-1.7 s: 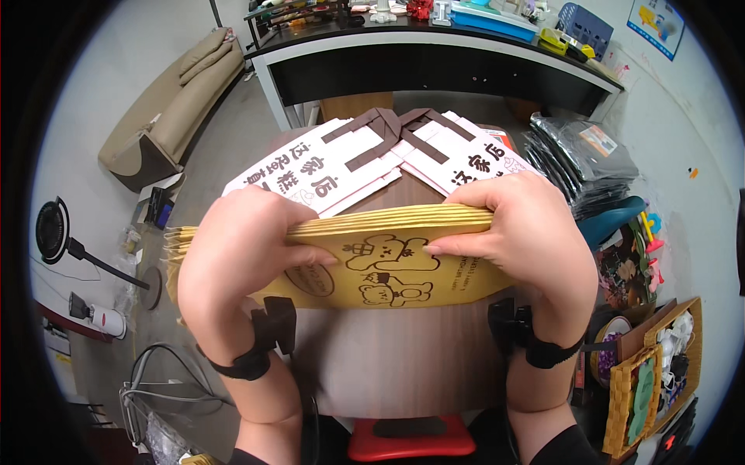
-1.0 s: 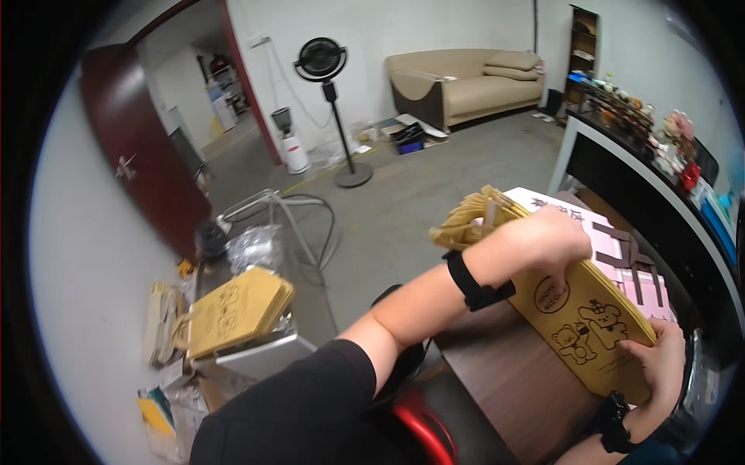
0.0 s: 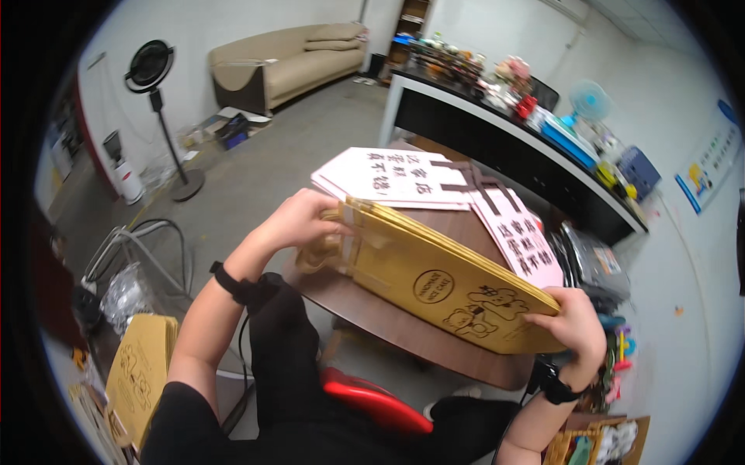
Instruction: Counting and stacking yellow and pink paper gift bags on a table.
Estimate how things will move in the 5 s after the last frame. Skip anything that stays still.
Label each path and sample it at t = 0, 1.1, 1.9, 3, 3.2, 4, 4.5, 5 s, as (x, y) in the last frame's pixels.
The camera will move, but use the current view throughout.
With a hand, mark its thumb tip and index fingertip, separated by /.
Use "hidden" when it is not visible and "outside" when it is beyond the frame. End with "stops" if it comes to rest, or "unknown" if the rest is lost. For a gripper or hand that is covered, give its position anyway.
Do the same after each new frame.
stack of yellow gift bags: (436, 282) (418, 276) (141, 349) (152, 350) stops
pink gift bag: (520, 238) (520, 238) (520, 238) (520, 238) (520, 238) (513, 249) (533, 233) (432, 307)
left hand: (333, 233)/(339, 214) (315, 226)/(318, 205) (88, 398)/(89, 397) unknown
right hand: (519, 317)/(524, 299) (564, 313)/(575, 304) (159, 300)/(170, 286) (233, 310)/(235, 299) (360, 281)/(364, 273) (495, 273)/(499, 275) (538, 275)/(539, 256) (452, 345)/(451, 320)

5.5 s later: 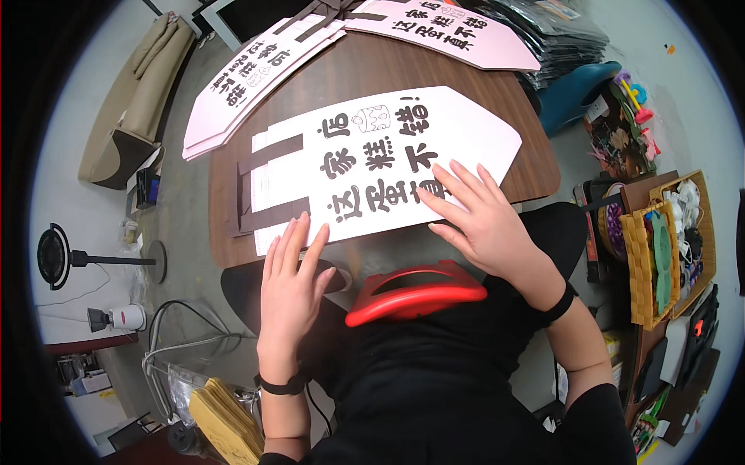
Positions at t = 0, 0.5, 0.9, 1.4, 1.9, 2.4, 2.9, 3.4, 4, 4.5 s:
pink gift bag: (378, 163) (379, 162) (379, 163) (387, 165) (388, 177) (388, 177) (388, 177) (388, 177) hidden hidden
pink gift bag: (442, 29) (442, 29) (442, 29) (442, 29) (439, 26) (443, 15) (352, 89) (370, 148) (373, 162) (378, 162)
right hand: (409, 189)/(394, 156) (403, 195)/(395, 159) (396, 200)/(393, 162) (455, 120)/(453, 89) (463, 72)/(464, 60) (551, 69)/(529, 42) (508, 147)/(471, 113) (479, 183)/(442, 162) (471, 211)/(439, 187) (454, 218)/(436, 191)

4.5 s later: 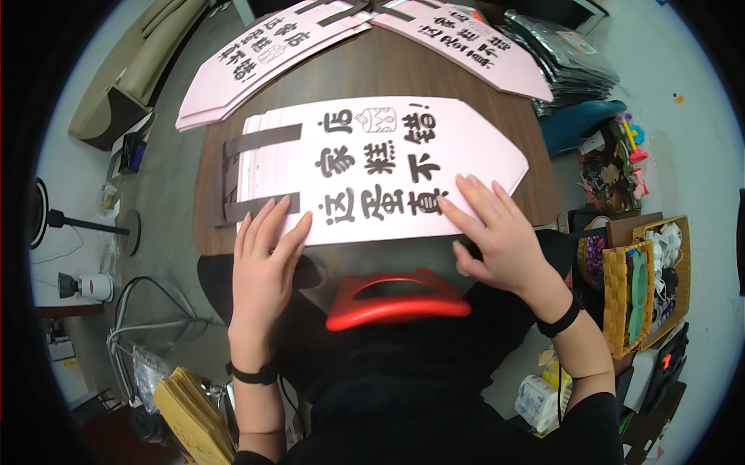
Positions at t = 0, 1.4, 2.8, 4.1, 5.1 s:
pink gift bag: (466, 41) (469, 29) (357, 170) (359, 166) (339, 98)
left hand: (290, 244)/(299, 217) (330, 268)/(331, 231) (297, 256)/(301, 220) (276, 131)/(286, 92) (228, 60)/(234, 28)
right hand: (445, 234)/(430, 206) (524, 84)/(506, 64) (431, 238)/(407, 210) (410, 142)/(424, 119) (376, 60)/(406, 10)

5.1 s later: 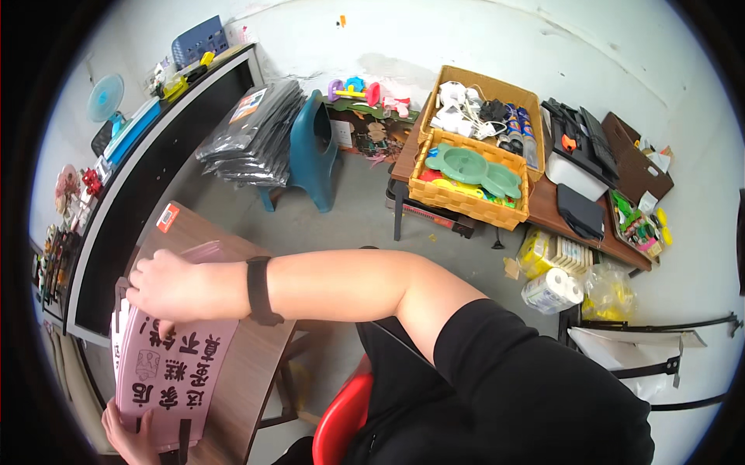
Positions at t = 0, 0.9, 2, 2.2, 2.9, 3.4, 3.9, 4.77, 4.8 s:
pink gift bag: (175, 360) (153, 391) (160, 386) (160, 388) (171, 382) (175, 384) (186, 372) (213, 381) (210, 381)
left hand: (124, 395)/(106, 376) (159, 417)/(125, 404) (157, 424)/(134, 413) (161, 425)/(140, 418) (156, 431)/(135, 424) (167, 443)/(142, 433) (180, 442)/(166, 434) (187, 442)/(176, 440) (185, 442)/(174, 440)
right hand: (157, 330)/(133, 292) (175, 394)/(149, 369) (169, 357)/(157, 332) (168, 357)/(156, 333) (215, 302)/(213, 282) (226, 298)/(223, 282) (246, 278)/(238, 262) (253, 292)/(242, 272) (252, 290)/(241, 270)

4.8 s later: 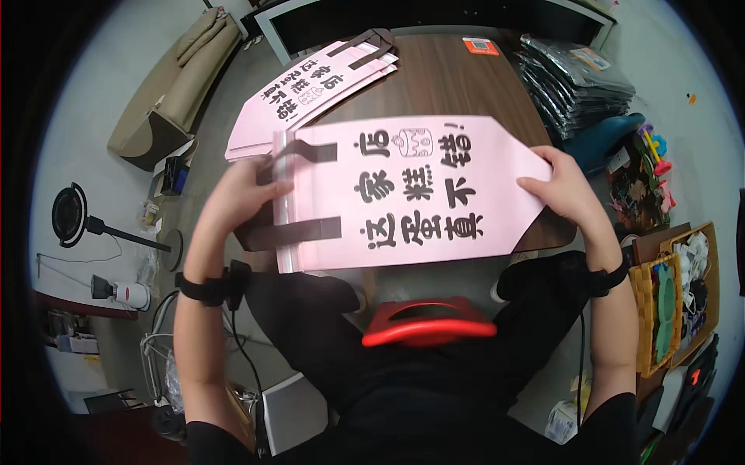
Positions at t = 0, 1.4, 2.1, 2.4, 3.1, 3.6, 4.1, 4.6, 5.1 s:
pink gift bag: (309, 93) (316, 86) (305, 77) (304, 23) (466, 32) (400, 196) (407, 192) stops
left hand: (275, 188)/(264, 174) (281, 139)/(276, 120) (242, 116)/(245, 105) (214, 88)/(213, 78) (341, 235)/(346, 212) (320, 272)/(323, 249) (325, 266)/(350, 244) (331, 265)/(342, 238) (281, 140)/(278, 120)
right hand: (506, 181)/(510, 158) (418, 248)/(430, 237) (415, 251)/(431, 239) (422, 235)/(427, 213) (535, 137)/(517, 99) (478, 238)/(447, 219) (470, 271)/(445, 237) (446, 255)/(444, 227) (424, 275)/(436, 235)

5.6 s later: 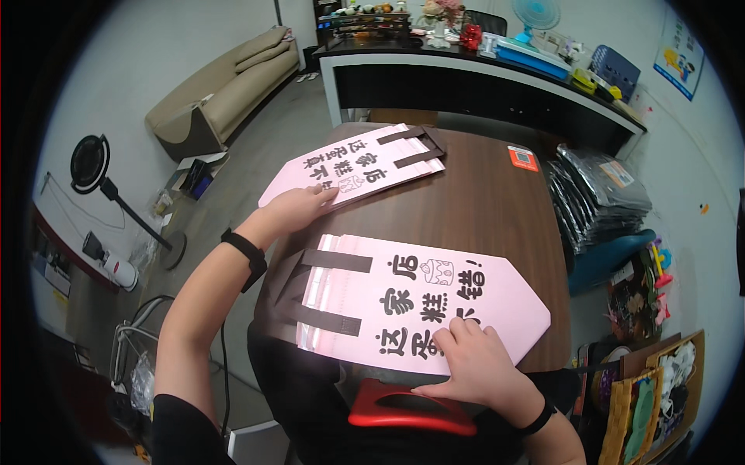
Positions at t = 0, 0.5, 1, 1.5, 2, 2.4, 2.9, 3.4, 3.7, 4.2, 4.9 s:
pink gift bag: (349, 171) (355, 154) (387, 76) (510, 139) (430, 297) (429, 302) (424, 301) (417, 303) stops
pink gift bag: hidden (351, 182) (351, 182) (351, 182) (351, 182) (351, 182) (351, 182) (351, 182) (355, 167) (343, 126) (523, 171)
left hand: (314, 208)/(320, 191) (294, 176)/(307, 155) (288, 132)/(294, 106) (352, 247)/(355, 213) (307, 342)/(318, 326) (336, 348)/(356, 326) (314, 341)/(332, 321) (302, 250)/(312, 215) (303, 205)/(310, 180) (277, 140)/(286, 131) (428, 204)/(416, 176)
right hand: (409, 392)/(433, 344) (413, 387)/(437, 340) (441, 345)/(457, 298) (562, 245)/(562, 217) (498, 343)/(473, 328) (484, 358)/(464, 338) (469, 358)/(461, 329) (439, 368)/(434, 343) (437, 374)/(434, 345) (438, 371)/(434, 341) (595, 217)/(587, 194)

